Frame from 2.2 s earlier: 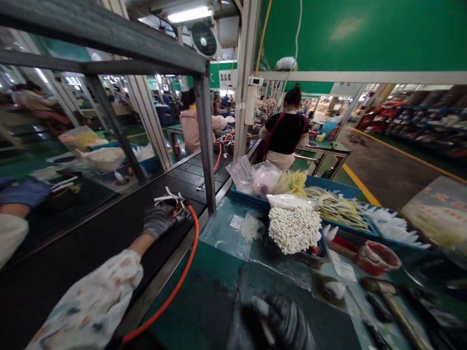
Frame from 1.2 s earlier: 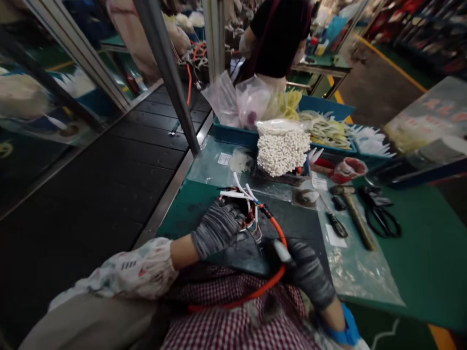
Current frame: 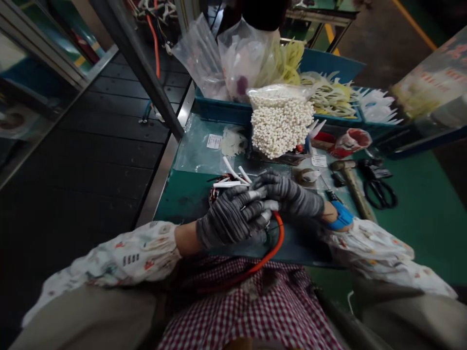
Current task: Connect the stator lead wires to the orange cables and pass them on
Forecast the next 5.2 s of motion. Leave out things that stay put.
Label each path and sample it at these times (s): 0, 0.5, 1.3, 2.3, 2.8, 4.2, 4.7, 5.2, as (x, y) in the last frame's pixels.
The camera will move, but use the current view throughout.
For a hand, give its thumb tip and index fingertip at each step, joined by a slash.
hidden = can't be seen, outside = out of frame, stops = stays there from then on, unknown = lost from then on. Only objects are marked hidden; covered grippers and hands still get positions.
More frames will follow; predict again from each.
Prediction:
copper-wound stator with orange cable: (232, 199) (247, 198) (231, 200) (234, 200) (232, 198) (237, 220) (235, 221) (245, 225)
left hand: (257, 219)/(269, 218) (269, 206)/(278, 185) (218, 150)/(215, 152) (221, 189)/(230, 178) (233, 216)/(248, 209) unknown
right hand: (263, 202)/(253, 198) (276, 236)/(269, 231) (284, 195)/(256, 187) (289, 192)/(271, 197) (276, 199)/(267, 195) (238, 243)/(224, 245) (241, 248)/(227, 249) (252, 231)/(256, 206)

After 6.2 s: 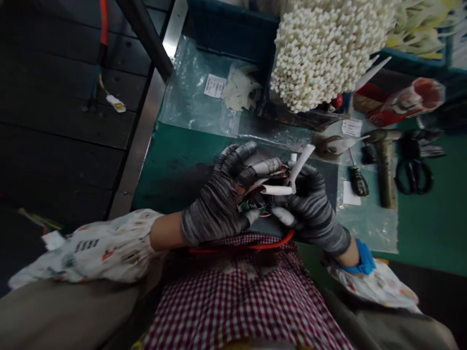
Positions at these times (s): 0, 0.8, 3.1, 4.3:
copper-wound stator with orange cable: (264, 193) (242, 161) (242, 165) (239, 165)
curved green circuit board: (252, 204) (235, 177) (251, 176) hidden
thin white cable tie: hidden hidden (273, 201) (249, 185)
left hand: (260, 206)/(280, 166) (242, 177)/(240, 122) (252, 186)/(249, 179) (259, 183)/(252, 179)

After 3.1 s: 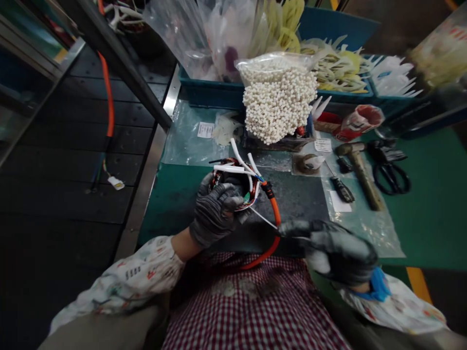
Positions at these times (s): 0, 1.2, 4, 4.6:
thin white cable tie: (264, 219) (243, 207) (253, 179) hidden
thin white cable tie: hidden hidden (253, 221) (241, 213)
left hand: (247, 207)/(242, 202) (251, 204)/(245, 201) (236, 204)/(231, 202) (237, 207)/(231, 200)
right hand: (297, 232)/(275, 234) (252, 195)/(248, 194) (284, 249)/(259, 231) (234, 191)/(230, 192)

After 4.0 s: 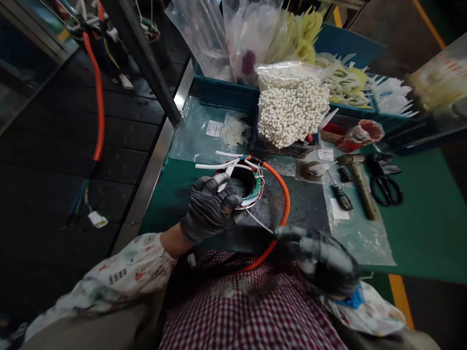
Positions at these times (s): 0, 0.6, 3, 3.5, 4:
copper-wound stator with orange cable: (242, 185) (239, 187) (244, 201) (250, 206) (255, 211)
small white glue bottle: (317, 169) (317, 169) (262, 235) (268, 240) (288, 238)
curved green circuit board: (253, 194) hidden (258, 211) hidden hidden
thin white cable tie: (261, 181) hidden (268, 217) (271, 227) (275, 237)
thin white cable tie: (260, 222) (247, 213) (255, 249) (259, 251) (264, 252)
left hand: (242, 204)/(237, 202) (242, 207)/(237, 200) (235, 200)/(237, 178) unknown
right hand: (289, 251)/(266, 232) (243, 191)/(238, 191) (258, 240)/(256, 226) (256, 244)/(251, 230) (275, 238)/(271, 226)

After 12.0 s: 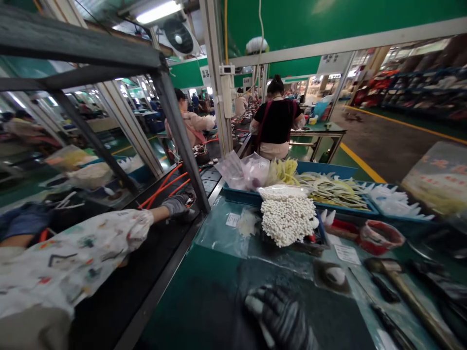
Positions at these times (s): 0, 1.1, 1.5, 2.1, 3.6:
copper-wound stator with orange cable: hidden (214, 274) (230, 287) (250, 300) (247, 317)
right hand: (256, 312)/(240, 299) (196, 315)/(202, 280) (217, 346)/(221, 312) (294, 349)/(289, 320) (250, 315)/(251, 320)

